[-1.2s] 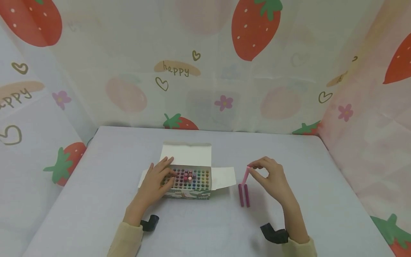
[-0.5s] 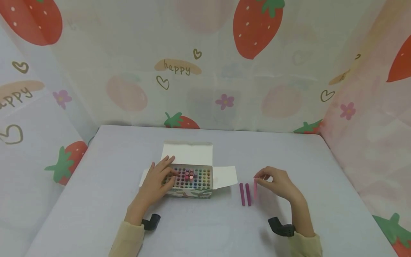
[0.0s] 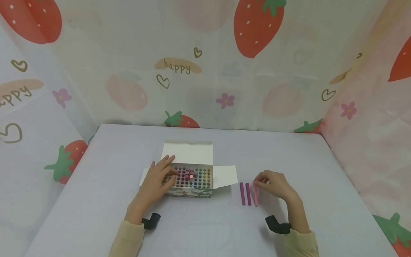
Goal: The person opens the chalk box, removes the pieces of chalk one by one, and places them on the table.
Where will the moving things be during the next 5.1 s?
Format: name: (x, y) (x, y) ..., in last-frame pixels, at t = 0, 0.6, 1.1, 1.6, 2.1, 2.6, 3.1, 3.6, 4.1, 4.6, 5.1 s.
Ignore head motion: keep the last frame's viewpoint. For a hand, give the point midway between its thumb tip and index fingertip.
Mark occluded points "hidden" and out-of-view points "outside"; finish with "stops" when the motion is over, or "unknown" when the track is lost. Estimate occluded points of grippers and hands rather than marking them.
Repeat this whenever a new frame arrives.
right hand: (249, 179) (248, 180) (248, 180) (248, 180) (248, 175) (241, 162) (217, 161) (196, 167) (187, 166) (187, 166) (189, 161)

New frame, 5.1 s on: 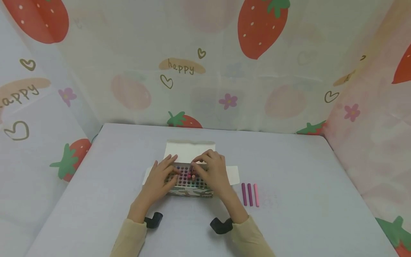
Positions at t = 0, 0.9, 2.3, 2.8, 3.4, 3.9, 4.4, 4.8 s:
grayish purple chalk stick: (191, 168) (210, 165) (249, 171) (260, 180) (263, 192) (261, 195) stops
right hand: (192, 161) (210, 158) (248, 161) (257, 168) (257, 179) stops

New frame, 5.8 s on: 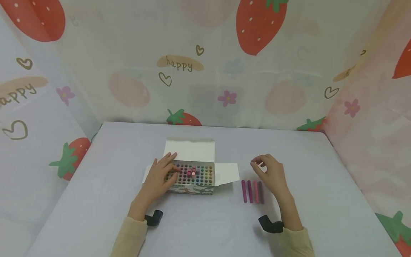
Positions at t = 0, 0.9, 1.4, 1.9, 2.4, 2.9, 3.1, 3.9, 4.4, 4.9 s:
dusty mauve chalk stick: hidden hidden hidden (189, 169) (189, 168) (189, 166) (191, 166) (220, 166) (245, 168) (260, 173)
right hand: (246, 161) (202, 165) (189, 167) (188, 167) (188, 166) (188, 160) (190, 159) (218, 156) (241, 157) (255, 161)

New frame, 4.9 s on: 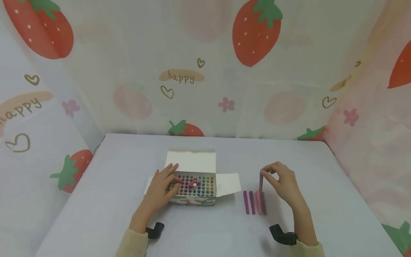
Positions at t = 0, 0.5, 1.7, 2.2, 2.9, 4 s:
dusty mauve chalk stick: (261, 181) (267, 196) (268, 202) stops
right hand: (256, 169) (260, 183) (260, 185) (254, 170) (229, 169) (189, 180)

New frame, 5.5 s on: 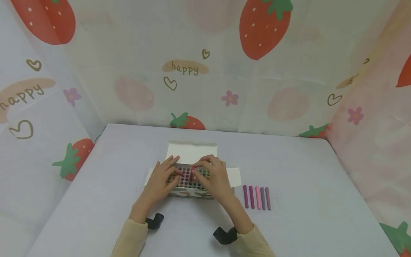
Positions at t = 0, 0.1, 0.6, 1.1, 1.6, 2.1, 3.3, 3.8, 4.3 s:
crimson chalk stick: (192, 174) (193, 173) (206, 169) (220, 169) (239, 168) (259, 168) (276, 197) stops
right hand: (191, 167) (193, 166) (206, 163) (219, 162) (238, 160) (256, 160) (267, 183) (266, 184) (265, 185)

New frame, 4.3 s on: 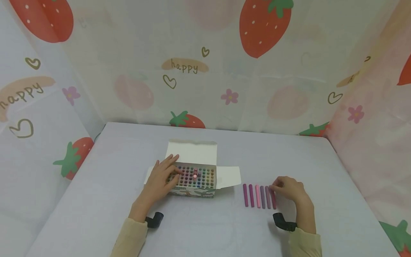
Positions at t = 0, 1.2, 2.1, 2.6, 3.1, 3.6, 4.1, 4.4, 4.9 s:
reddish brown chalk stick: (195, 171) (195, 171) (195, 171) (195, 170) (195, 170) (195, 170) (197, 168) (198, 166) (212, 167)
right hand: (265, 184) (244, 164) (198, 165) (193, 166) (194, 166) (194, 163) (196, 159) (199, 157) (212, 157)

